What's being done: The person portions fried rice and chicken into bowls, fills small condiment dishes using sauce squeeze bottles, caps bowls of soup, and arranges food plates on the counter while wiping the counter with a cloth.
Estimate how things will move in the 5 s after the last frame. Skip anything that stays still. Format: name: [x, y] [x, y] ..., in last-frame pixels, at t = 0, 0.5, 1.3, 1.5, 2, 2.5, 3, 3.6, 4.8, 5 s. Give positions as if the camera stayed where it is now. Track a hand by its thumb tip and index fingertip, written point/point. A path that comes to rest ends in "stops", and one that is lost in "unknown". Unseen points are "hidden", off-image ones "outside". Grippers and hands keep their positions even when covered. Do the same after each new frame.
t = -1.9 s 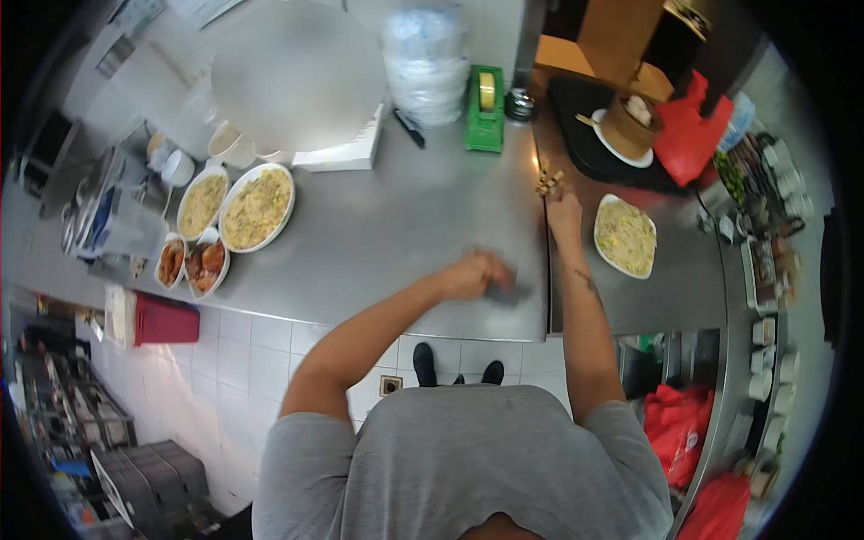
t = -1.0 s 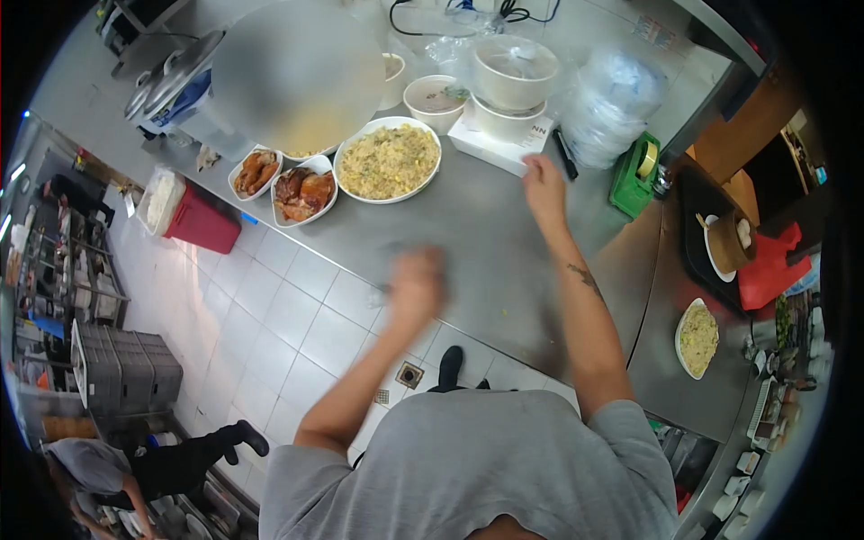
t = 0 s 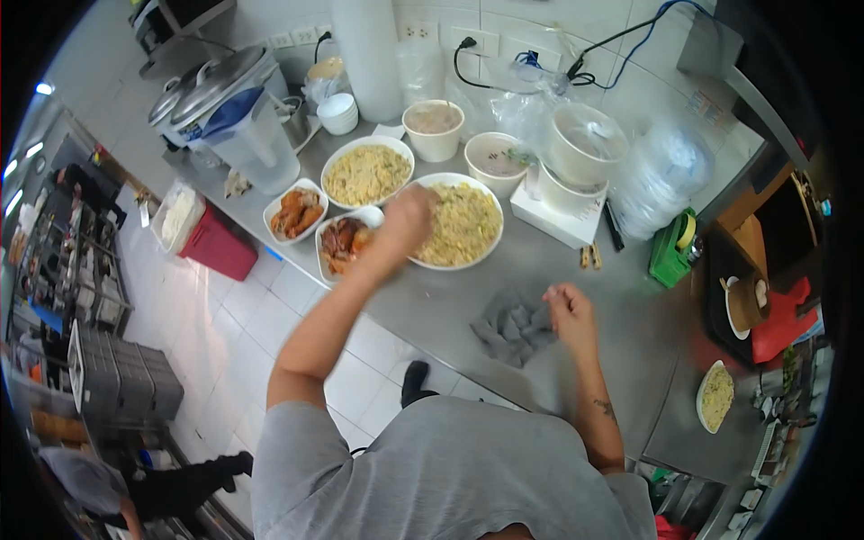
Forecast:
round white bowl of fried rice: [454, 221] [454, 221] [446, 222] [450, 232] [571, 309] [620, 350] [616, 346] [612, 343] [616, 339] [628, 332]
white plastic rice paddle: hidden hidden [261, 74] [309, 87] [557, 275] [632, 330] [620, 323] [630, 316] [640, 325] [610, 275]
left hand: [422, 211]/[433, 200] [298, 118]/[295, 120] [237, 52]/[231, 54] [267, 111]/[281, 104] [497, 249]/[508, 259] [599, 322]/[606, 317] [583, 312]/[607, 313] [599, 302]/[622, 305] [610, 322]/[632, 320] [564, 287]/[581, 277]
right hand: [549, 293]/[547, 301] [509, 267]/[507, 269] [469, 259]/[479, 248] [476, 262]/[483, 252] [588, 365]/[596, 345] [634, 400]/[644, 380] [648, 389]/[661, 364] [646, 385]/[653, 372] [644, 384]/[660, 368] [648, 380]/[666, 366]

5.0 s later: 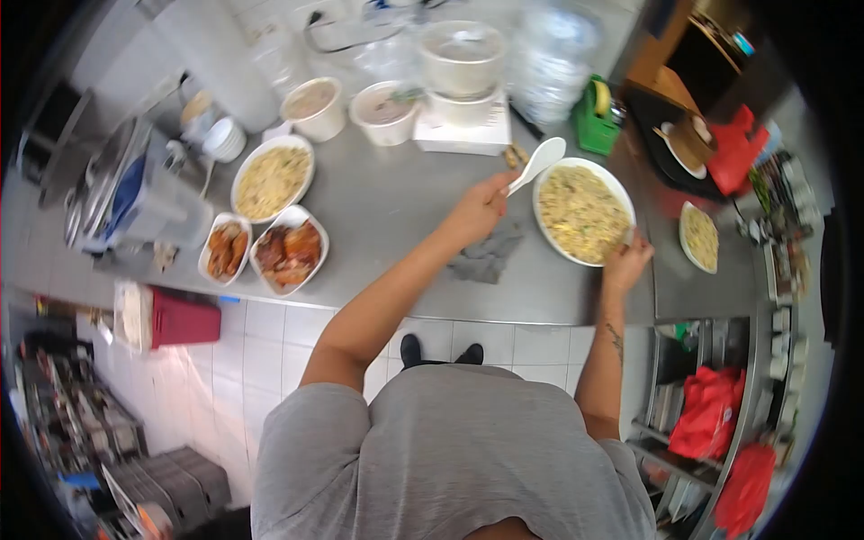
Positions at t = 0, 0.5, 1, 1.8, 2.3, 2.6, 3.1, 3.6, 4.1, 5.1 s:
gray cloth: [486, 254] [486, 254] [486, 254] [486, 254] [486, 254] [486, 254] [522, 274] [566, 298] [527, 314] [426, 252]
round white bowl of fried rice: [585, 211] [586, 208] [586, 208] [586, 208] [586, 208] [586, 208] [586, 208] [586, 208] [586, 208] [500, 224]
round white bowl of fried rice: [273, 178] [273, 178] [271, 179] [282, 174] [287, 172] [350, 191] [634, 297] [627, 334] [617, 338] [605, 218]
white plastic rice paddle: [539, 162] [270, 176] [256, 193] [178, 137] hidden hidden hidden hidden hidden hidden
left hand: [499, 193]/[511, 177] [243, 213]/[258, 186] [227, 227]/[240, 199] [186, 163]/[181, 152] [161, 132]/[165, 136] [200, 112]/[205, 100] [542, 296]/[546, 267] [588, 289]/[602, 294] [550, 284]/[556, 289] [436, 217]/[432, 220]
right hand: [626, 246]/[636, 226] [386, 189]/[382, 177] [298, 178]/[303, 172] [312, 179]/[313, 170] [324, 180]/[325, 169] [406, 218]/[405, 192] [651, 359]/[660, 331] [652, 391]/[657, 361] [647, 389]/[649, 360] [627, 262]/[629, 250]

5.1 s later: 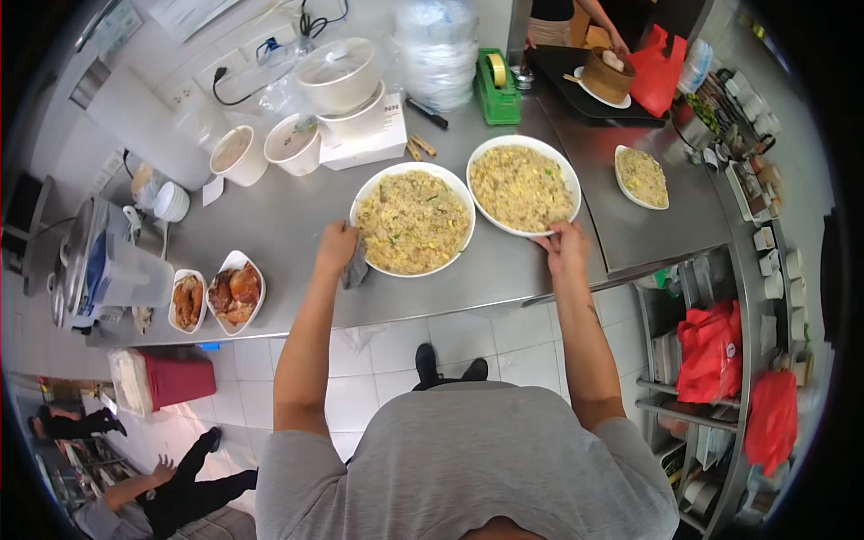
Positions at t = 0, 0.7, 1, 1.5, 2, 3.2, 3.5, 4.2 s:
gray cloth: [355, 265] [456, 280] [385, 248] [500, 244] [557, 248] hidden hidden [283, 236]
round white bowl of fried rice: [412, 220] [390, 207] stops
round white bowl of fried rice: [524, 185] [498, 158] stops
square white bowl of fried rice: [641, 177] [641, 177] [641, 177] [640, 182] [610, 223] [284, 229] [284, 221] [300, 227]
left hand: [352, 229]/[352, 233] [429, 258]/[447, 251] [378, 229]/[394, 222] [520, 249]/[517, 219] [569, 257]/[580, 244] [138, 220]/[137, 226] [125, 206]/[123, 210] [210, 251]/[215, 231]
right hand: [554, 223]/[556, 210] [458, 226]/[461, 239] [592, 220]/[587, 225] [655, 207]/[651, 205] [639, 249]/[633, 238] [315, 236]/[313, 223] [315, 231]/[312, 216] [336, 236]/[329, 220]

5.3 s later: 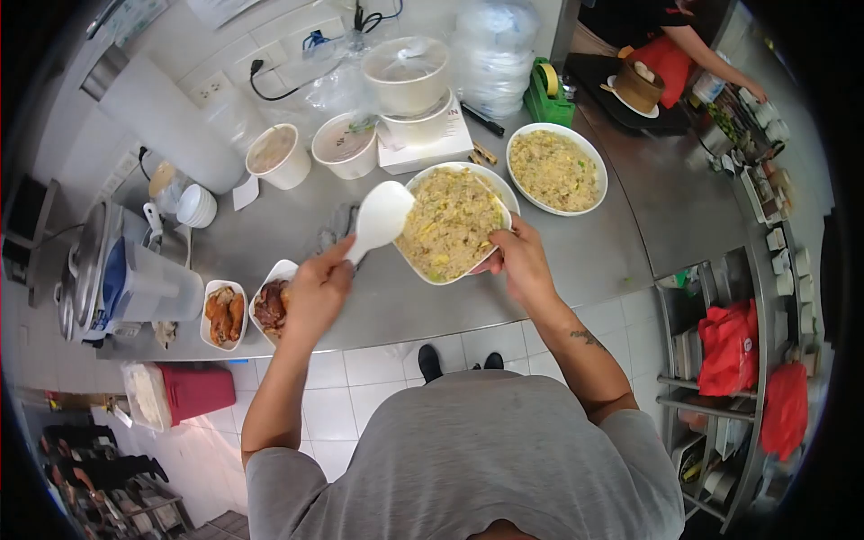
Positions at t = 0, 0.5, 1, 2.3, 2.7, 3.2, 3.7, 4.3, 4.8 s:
square white bowl of fried rice: [450, 224] [508, 197] [527, 199] [596, 264] [607, 263] [562, 234] [465, 217] [466, 202] [478, 201]
white plastic rice paddle: [379, 219] [458, 190] [436, 184] [508, 139] [569, 158] [563, 168] [467, 192] [475, 202] [448, 179]
left hand: [348, 265]/[354, 239] [429, 219]/[437, 203] [401, 216]/[410, 203] [489, 170]/[488, 150] [547, 199]/[562, 169] [513, 195]/[531, 174] [404, 236]/[448, 203] [416, 248]/[453, 214] [406, 243]/[424, 202]
right hand: [494, 235]/[481, 220] [547, 217]/[537, 198] [562, 227]/[555, 212] [623, 300]/[621, 280] [633, 298]/[631, 280] [602, 260]/[593, 240] [512, 222]/[498, 211] [510, 220]/[497, 207] [520, 226]/[509, 206]

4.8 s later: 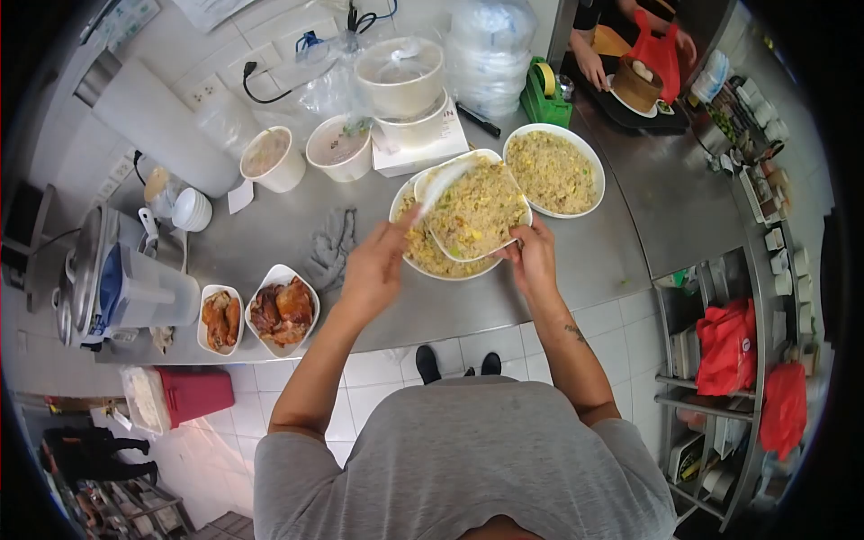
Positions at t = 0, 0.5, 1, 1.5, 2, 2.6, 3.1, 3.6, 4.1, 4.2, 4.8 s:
gray cloth: [331, 248] [331, 248] [331, 248] [331, 248] [377, 341] [455, 292] [391, 321] [361, 321] [358, 386] [304, 397] [284, 281]
square white bowl of fried rice: [474, 205] [470, 206] [472, 212] [487, 219] [475, 255] [465, 346] [438, 269] [329, 230] [322, 213] stops
white plastic rice paddle: [443, 184] [428, 172] hidden hidden hidden hidden hidden hidden hidden hidden hidden
square white bowl of dark roast chicken: [282, 310] [282, 310] [282, 310] [282, 310] [282, 310] [282, 310] [282, 310] [282, 310] [282, 310] [282, 310] [301, 318]
left hand: [401, 249]/[418, 208] [426, 248]/[427, 205] [194, 216]/[181, 210] [275, 229]/[267, 206] [374, 327]/[386, 303] [453, 279]/[466, 271] [359, 299]/[375, 283] [363, 324]/[356, 311] [350, 379]/[358, 370] [288, 382]/[297, 376] [288, 281]/[293, 268]
right hand: [516, 230]/[505, 210] [509, 232]/[499, 214] [517, 233]/[509, 215] [527, 246]/[521, 234] [527, 269]/[513, 245] [511, 314]/[485, 308] [493, 270]/[472, 257] [357, 238]/[350, 227] [344, 254]/[350, 244] [340, 281]/[346, 274] [324, 281]/[325, 289]

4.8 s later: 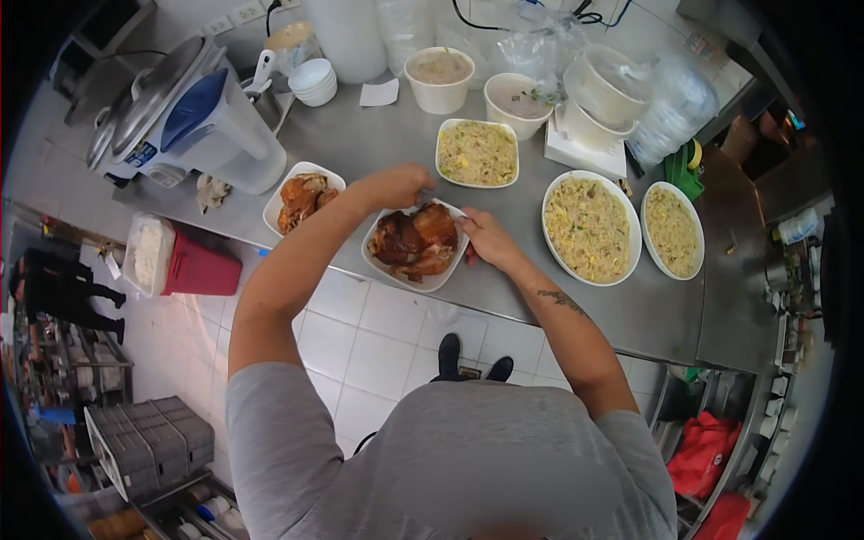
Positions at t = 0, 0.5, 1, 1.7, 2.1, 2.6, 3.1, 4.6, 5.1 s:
gray cloth: [424, 197] [322, 110] [319, 132] [314, 133] [314, 133] [351, 136] [372, 170] [269, 168] [399, 256]
square white bowl of dark roast chicken: [416, 243] [463, 235] [472, 223] [472, 223] [472, 223] [472, 223] [472, 223] [472, 223] hidden
square white bowl of golden chicken pieces: [304, 198] [304, 198] [304, 198] [304, 198] [304, 198] [304, 198] [296, 195] [384, 228] [486, 223]
white paper order slip: [379, 93] [379, 93] [379, 93] [419, 50] [442, 64] stops
left hand: [416, 199]/[427, 189] [333, 123]/[325, 121] [348, 124]/[341, 120] [391, 47]/[392, 43] [411, 47]/[410, 44] [357, 147]/[355, 145] [383, 174]/[384, 172] [270, 175]/[268, 159] [370, 264]/[399, 254]
right hand: [462, 218]/[454, 227] [508, 245]/[501, 235] [535, 284]/[531, 283] [494, 269]/[492, 263] [485, 280]/[484, 276] [418, 280]/[412, 287] [312, 215]/[306, 215] [428, 268]/[424, 220] [523, 277]/[526, 228]

